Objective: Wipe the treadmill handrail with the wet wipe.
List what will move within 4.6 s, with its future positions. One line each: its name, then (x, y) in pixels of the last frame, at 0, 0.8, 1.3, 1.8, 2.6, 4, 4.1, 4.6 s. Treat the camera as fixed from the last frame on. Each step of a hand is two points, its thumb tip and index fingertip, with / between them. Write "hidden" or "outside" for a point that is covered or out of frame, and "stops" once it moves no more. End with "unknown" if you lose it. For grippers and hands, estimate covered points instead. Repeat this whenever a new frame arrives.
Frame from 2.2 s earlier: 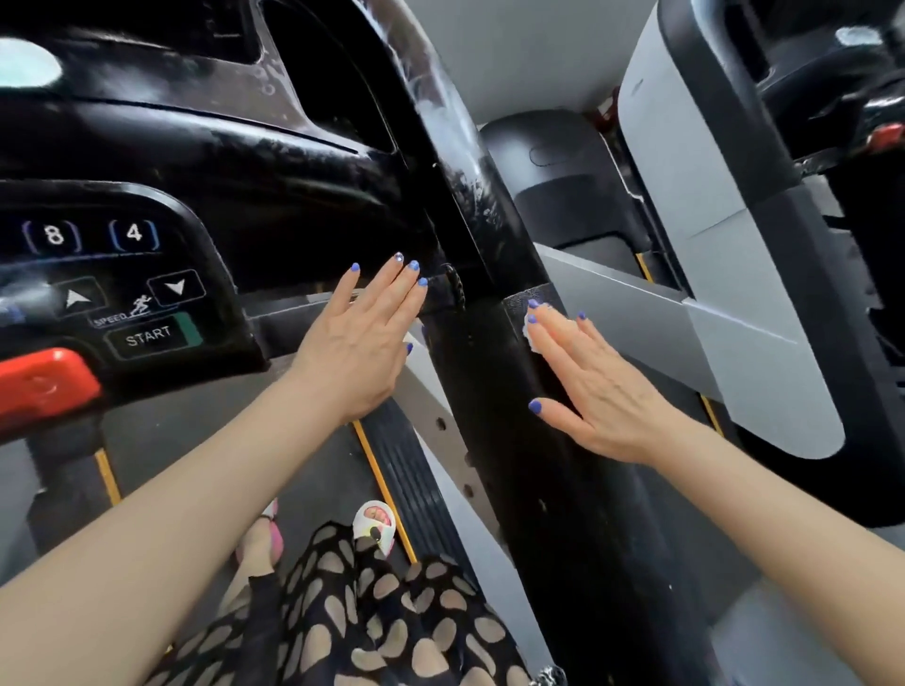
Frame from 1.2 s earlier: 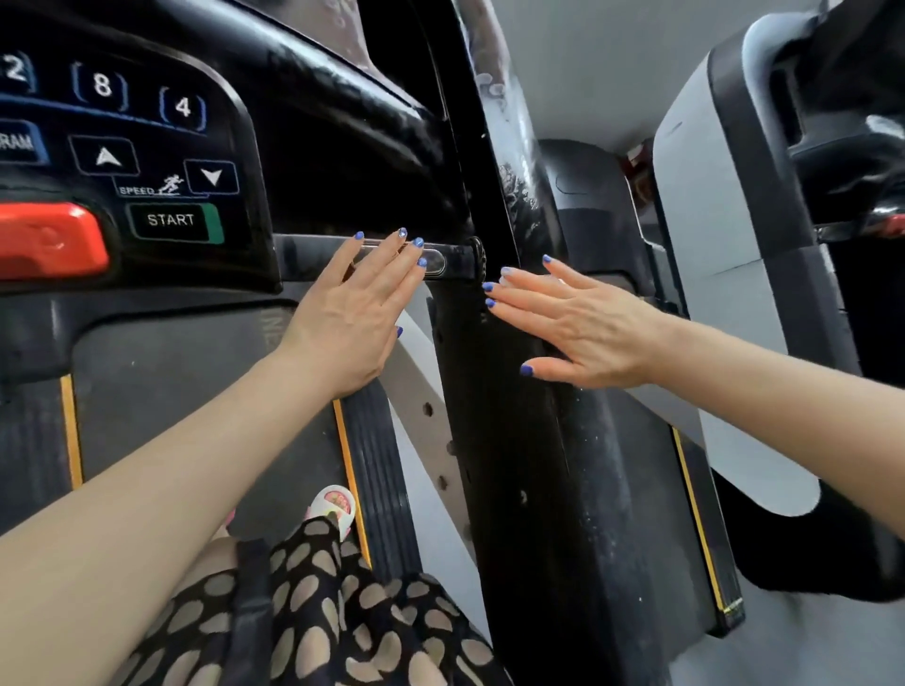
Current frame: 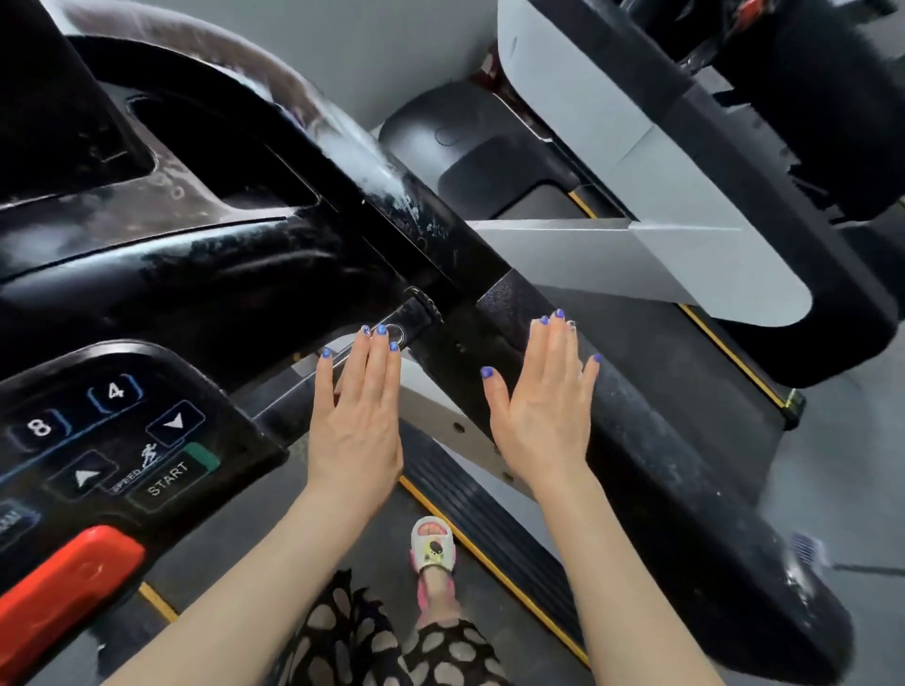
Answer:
white wet wipe: hidden (568, 319) (571, 331) (524, 343) (521, 375) (614, 397) (624, 450) (652, 469)
left hand: (389, 406)/(387, 336) (420, 409)/(389, 338) (409, 408)/(391, 339) (360, 441)/(336, 374) (364, 439)/(345, 374) (410, 451)/(396, 378) (472, 450)/(473, 376) (548, 433)/(590, 366)
right hand: (492, 364)/(539, 320) (543, 324)/(577, 306) (538, 359)/(577, 316) (533, 427)/(511, 366) (564, 436)/(532, 375) (590, 417)/(623, 370) (598, 481)/(631, 420) (627, 492)/(662, 440)

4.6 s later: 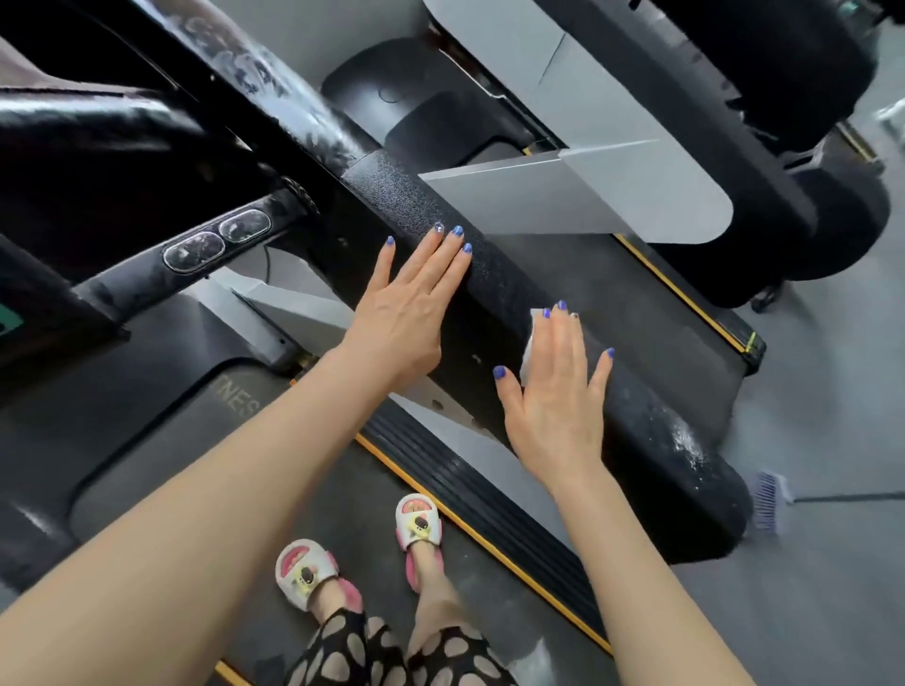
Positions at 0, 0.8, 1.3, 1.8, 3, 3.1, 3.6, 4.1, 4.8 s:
white wet wipe: (533, 341) (581, 339) (603, 370) (593, 360) (670, 422) (670, 444) (701, 459) (721, 476) (710, 473)
left hand: (429, 316)/(461, 237) (473, 349)/(502, 272) (488, 362)/(520, 286) (477, 366)/(516, 295) (574, 387)/(570, 333) (584, 392)/(576, 337) (600, 406)/(592, 352) (610, 408)/(596, 352) (644, 451)/(624, 388)
right hand: (506, 363)/(545, 314) (558, 344)/(582, 325) (574, 381)/(606, 354) (567, 359)/(612, 336) (621, 484)/(652, 426) (625, 515)/(656, 451) (666, 532)/(681, 463) (676, 536)/(700, 480) (690, 545)/(703, 479)

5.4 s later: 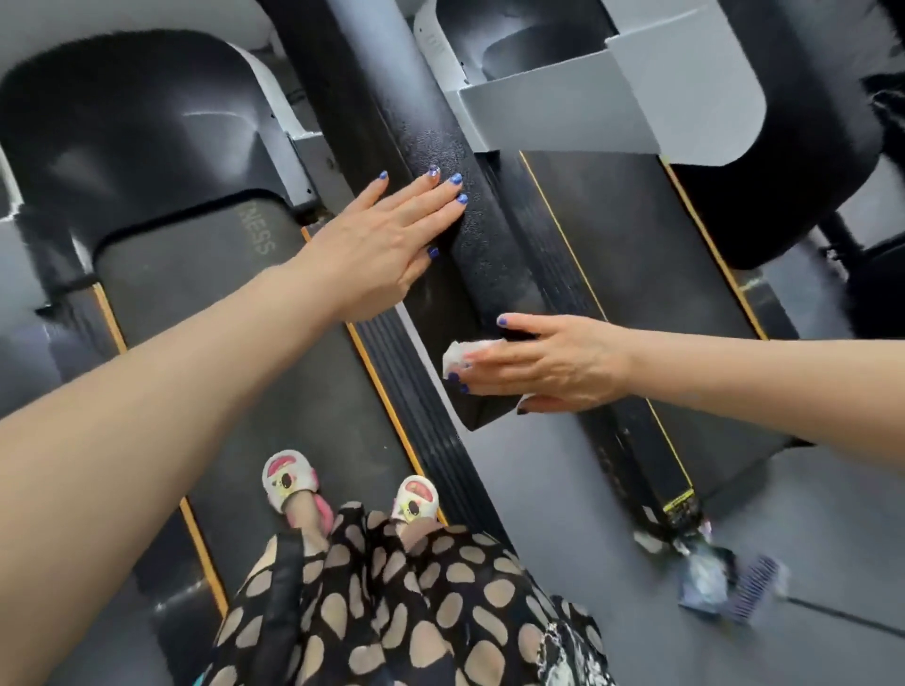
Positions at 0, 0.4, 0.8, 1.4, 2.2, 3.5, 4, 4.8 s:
white wet wipe: (467, 358) (499, 387) (487, 381) (445, 364) (434, 410) (460, 367) (442, 294) (426, 324)
left hand: (427, 245)/(458, 193) (429, 249)/(457, 188) (409, 288)/(422, 225) (406, 396)/(404, 329) (423, 399)/(420, 380) (465, 366)/(436, 351) (454, 298)/(412, 283) (430, 325)/(402, 307)
right hand: (517, 385)/(464, 362) (534, 413)/(517, 370) (528, 386)/(515, 402) (463, 342)/(436, 309) (494, 405)/(446, 399) (406, 263)/(399, 266) (405, 246)/(398, 244) (406, 246)/(398, 247)

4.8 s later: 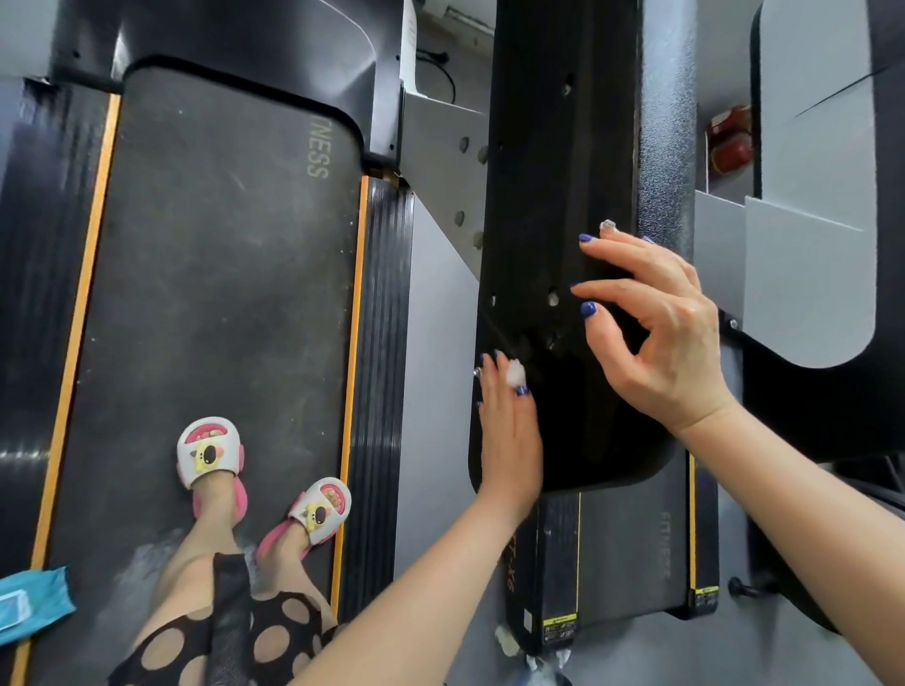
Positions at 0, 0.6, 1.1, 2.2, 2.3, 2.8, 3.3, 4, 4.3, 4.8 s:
white wet wipe: (515, 373) (518, 347) (592, 347) (561, 284) (551, 293) (549, 288) (538, 297) hidden hidden hidden
left hand: (520, 377)/(498, 341) (538, 367)/(505, 324) (612, 383)/(571, 322) (569, 295)/(562, 251) (558, 303)/(560, 268) (579, 307)/(536, 261) (532, 298)/(525, 258) (525, 287)/(499, 255) (518, 272)/(493, 242) (552, 273)/(515, 234)
right hand: (593, 301)/(574, 293) (603, 291)/(584, 289) (626, 273)/(609, 236) (612, 192)/(591, 183) (614, 190)/(592, 182) (615, 191)/(590, 190) (611, 193)/(588, 190) (616, 195)/(589, 195) (615, 197)/(588, 196) (608, 205)/(586, 198)

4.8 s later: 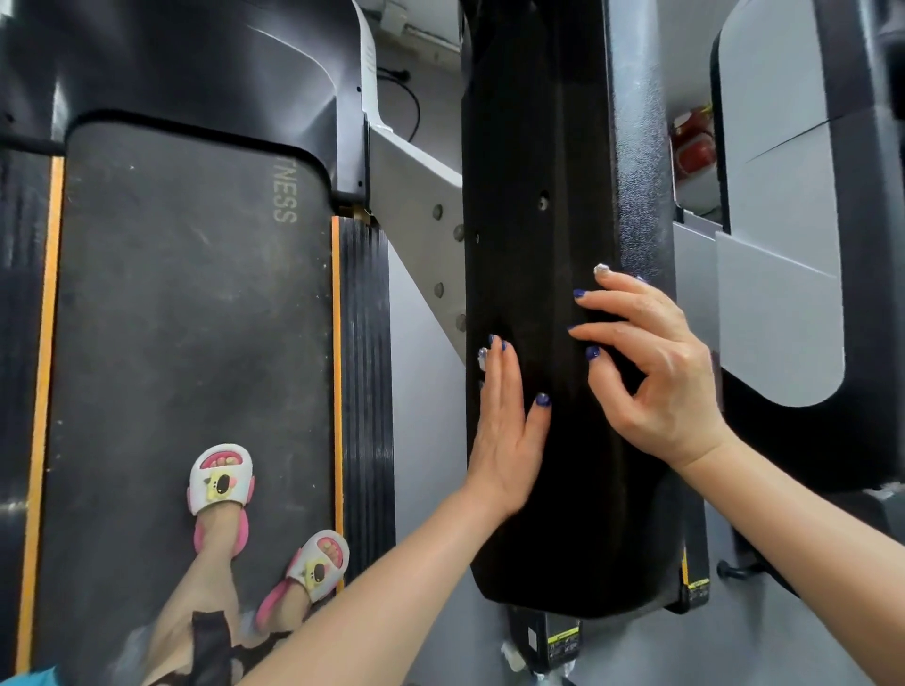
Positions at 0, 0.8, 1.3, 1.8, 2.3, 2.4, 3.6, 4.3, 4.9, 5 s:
white wet wipe: hidden (533, 354) (565, 389) (592, 392) (562, 327) (572, 328) (500, 292) (529, 205) (554, 253) (549, 280)
left hand: (542, 392)/(500, 343) (544, 380)/(522, 331) (579, 433)/(555, 369) (600, 434)/(582, 362) (576, 362)/(545, 305) (582, 366)/(557, 307) (521, 307)/(495, 270) (537, 230)/(515, 188) (568, 283)/(546, 230) (567, 310)/(546, 255)
right hand: (595, 342)/(572, 331) (606, 290)/(581, 264) (607, 285)/(580, 266) (614, 280)/(585, 249) (586, 222)/(559, 185) (584, 221)/(557, 191) (586, 223)/(560, 202) (588, 221)/(561, 203) (593, 209)/(577, 160) (594, 211)/(577, 165)

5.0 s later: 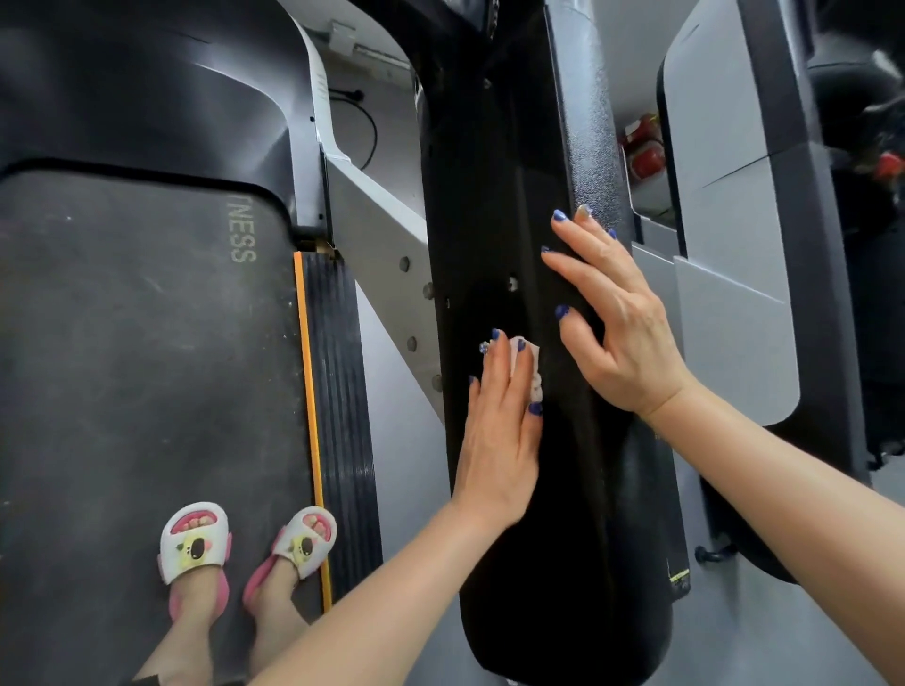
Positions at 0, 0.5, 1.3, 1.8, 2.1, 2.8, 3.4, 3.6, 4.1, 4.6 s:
white wet wipe: (525, 364) (544, 366) (539, 272) (469, 275) (445, 279) (453, 193) (479, 183) (494, 233) (502, 243) (541, 223)
left hand: (544, 395)/(520, 337) (570, 424)/(557, 365) (556, 326)/(543, 268) (486, 308)/(468, 264) (470, 303)/(449, 271) (476, 217)/(454, 194) (512, 233)/(484, 192) (518, 284)/(498, 234) (529, 309)/(510, 247) (556, 300)/(541, 234)
right hand: (565, 304)/(544, 255) (560, 210)/(538, 176) (563, 211)/(531, 182) (521, 151)/(501, 160) (519, 152)/(502, 158) (526, 149)/(506, 161) (525, 149)/(504, 145) (529, 151)/(506, 128) (570, 144)/(534, 90) (580, 135)/(544, 85)

